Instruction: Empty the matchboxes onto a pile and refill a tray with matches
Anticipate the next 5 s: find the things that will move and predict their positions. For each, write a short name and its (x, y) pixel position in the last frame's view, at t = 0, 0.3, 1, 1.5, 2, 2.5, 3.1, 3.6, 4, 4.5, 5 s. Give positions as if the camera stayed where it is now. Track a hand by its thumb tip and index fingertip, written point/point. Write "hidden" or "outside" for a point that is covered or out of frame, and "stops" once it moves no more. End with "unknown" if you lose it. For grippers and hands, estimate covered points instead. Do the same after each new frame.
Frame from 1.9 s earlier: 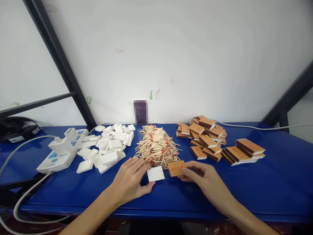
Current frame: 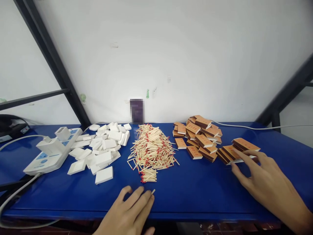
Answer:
orange matchbox sleeve: (232, 153) (228, 155) (177, 175) (174, 174) (173, 176) (162, 169) (198, 141) hidden hidden hidden hidden
white matchbox tray: hidden hidden hidden hidden hidden (153, 172) (149, 171) (117, 160) (101, 162) (105, 170) (110, 177)
orange matchbox sleeve: (246, 145) (246, 145) (246, 145) (246, 145) (246, 145) (246, 145) (246, 145) (246, 145) (246, 145) (241, 140) (173, 174)
left hand: (156, 223)/(155, 198) (144, 201)/(152, 186) (138, 181)/(150, 174) (140, 176)/(149, 171) (118, 180)/(124, 179) (151, 182)/(151, 160) (145, 178)/(145, 163) (111, 167)/(110, 157) (102, 173)/(105, 160) (110, 176)/(118, 171) (148, 184)/(156, 171)
right hand: (233, 163)/(232, 150) (238, 166)/(232, 158) (182, 175)/(186, 172) (179, 175)/(182, 172) (178, 175)/(182, 172) (168, 166)/(167, 166) (202, 144)/(203, 136) (194, 149)/(187, 140) unknown

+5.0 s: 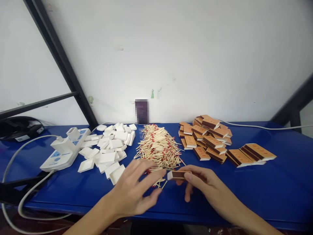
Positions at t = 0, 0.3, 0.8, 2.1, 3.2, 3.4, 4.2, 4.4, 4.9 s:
orange matchbox sleeve: (180, 176) (173, 175) (167, 166) hidden hidden hidden hidden hidden hidden
white matchbox tray: (169, 176) (163, 177) (159, 170) (123, 168) stops
orange matchbox sleeve: (261, 151) (261, 151) (261, 151) (261, 151) (198, 181) (185, 188) (199, 162) (233, 151) (199, 220)
white matchbox tray: hidden hidden hidden hidden (188, 176) (184, 175) (173, 172) (175, 172) (172, 163)
left hand: (155, 184)/(163, 172) (162, 180)/(171, 167) (158, 175)/(164, 159) (113, 174)/(115, 165) (164, 192)/(169, 177) (178, 189)/(180, 178) (173, 177)/(173, 168) (174, 176)/(174, 168) (171, 168)/(171, 158)
right hand: (182, 173)/(176, 177) (173, 161)/(168, 174) (173, 163)/(170, 164) (246, 142)/(238, 135) (204, 174)/(206, 174) (185, 175)/(193, 178) (201, 161)/(202, 163) (236, 151)/(246, 146) (209, 218)/(197, 217)

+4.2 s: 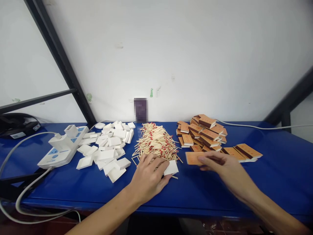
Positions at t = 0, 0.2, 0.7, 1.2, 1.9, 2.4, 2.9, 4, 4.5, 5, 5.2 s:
orange matchbox sleeve: (196, 158) (228, 148) (195, 211) (177, 177) hidden hidden hidden hidden hidden hidden hidden
white matchbox tray: (171, 168) (172, 167) (170, 159) (113, 154) (106, 155) (106, 155) (106, 155) hidden hidden hidden hidden
orange matchbox sleeve: (249, 151) (249, 151) (249, 151) (249, 151) (249, 151) (249, 151) (248, 152) (204, 167) (192, 169) (174, 164) (172, 159)
white matchbox tray: hidden hidden hidden hidden hidden hidden hidden (193, 165) (182, 168) (169, 162) (163, 159)
left hand: (171, 172)/(171, 164) (171, 172)/(172, 164) (169, 164)/(169, 154) (114, 159)/(114, 150) (176, 189)/(181, 164) (181, 187)/(185, 161) (178, 175)/(181, 157) (141, 137)/(148, 133) (149, 146)/(155, 143) (169, 173)/(174, 159) (164, 166)/(169, 154)
right hand: (198, 157)/(198, 159) (230, 148)/(240, 143) (203, 210)/(193, 209) (183, 177)/(174, 174) (216, 135)/(212, 131) (245, 152)/(247, 141) (240, 154)/(236, 147) (207, 176)/(207, 165) (194, 174)/(194, 166) (177, 172)/(185, 168) (176, 166)/(179, 163)

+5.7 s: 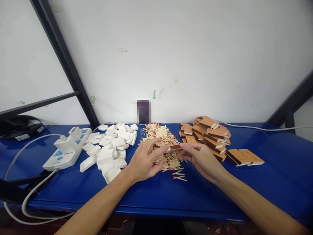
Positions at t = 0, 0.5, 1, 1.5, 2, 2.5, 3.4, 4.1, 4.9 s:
orange matchbox sleeve: (176, 148) (173, 148) (240, 124) (241, 142) (232, 148) stops
white matchbox tray: (168, 150) (162, 150) (158, 147) (147, 135) (115, 142) (116, 148) stops
orange matchbox sleeve: (238, 157) (238, 157) (238, 157) (238, 157) (238, 157) (237, 161) (179, 177) (169, 169) (167, 165)
left hand: (163, 159)/(168, 146) (159, 155)/(162, 144) (155, 152)/(157, 142) (144, 139)/(144, 131) (114, 147)/(112, 140) (152, 194)/(151, 193) (164, 176)/(166, 172) (164, 174)/(166, 160) (161, 170)/(159, 159)
right hand: (179, 144)/(175, 147) (176, 150)/(176, 154) (240, 127)/(247, 115) (242, 140)/(245, 137) (248, 164)/(244, 154) (242, 171)/(235, 164) (184, 185)/(175, 182) (175, 174)/(177, 170) (173, 167)/(170, 169)

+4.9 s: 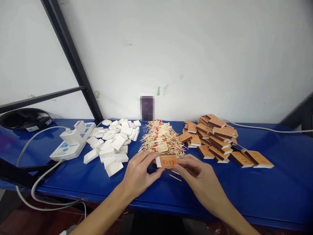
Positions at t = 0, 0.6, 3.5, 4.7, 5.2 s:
orange matchbox sleeve: (168, 161) (198, 144) hidden hidden hidden
white matchbox tray: (158, 162) (148, 153) hidden hidden hidden
orange matchbox sleeve: (242, 159) hidden hidden (232, 160) (210, 149)
white matchbox tray: hidden hidden hidden (160, 154) (150, 147)
left hand: (162, 166)/(160, 155) (148, 159)/(145, 151) (132, 157)/(135, 151) (157, 159)/(156, 148) (147, 153)/(145, 143)
right hand: (174, 164)/(171, 166) (204, 145)/(208, 145) unknown

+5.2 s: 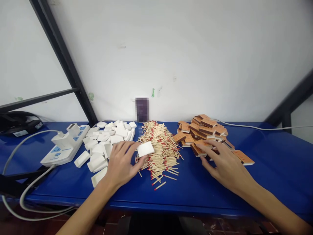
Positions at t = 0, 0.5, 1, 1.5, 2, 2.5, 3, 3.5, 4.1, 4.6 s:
white matchbox tray: (145, 149) (108, 153) (107, 160) stops
orange matchbox sleeve: (230, 157) (230, 157) (227, 165) (209, 176) (189, 175) (172, 155) (173, 156) (172, 153) (173, 153) (169, 154)
white matchbox tray: hidden hidden hidden (199, 173) (180, 169) (165, 155) (164, 156) (164, 156) (162, 156) (161, 155)
left hand: (142, 155)/(141, 144) (109, 158)/(106, 145) (157, 221)/(171, 208) (161, 198)/(168, 183) (169, 183)/(178, 167) (167, 160)/(170, 151) (167, 163)/(168, 151) (164, 158)/(167, 152) (162, 160)/(169, 153) (164, 162)/(165, 147)
right hand: (204, 156)/(197, 145) (236, 164)/(235, 156) (230, 174)/(232, 169) (215, 187)/(210, 175) (193, 175)/(192, 178) (180, 153)/(179, 156) (181, 163)/(183, 159) (179, 155)/(179, 152) (179, 150)/(176, 156) (170, 163)/(168, 145)

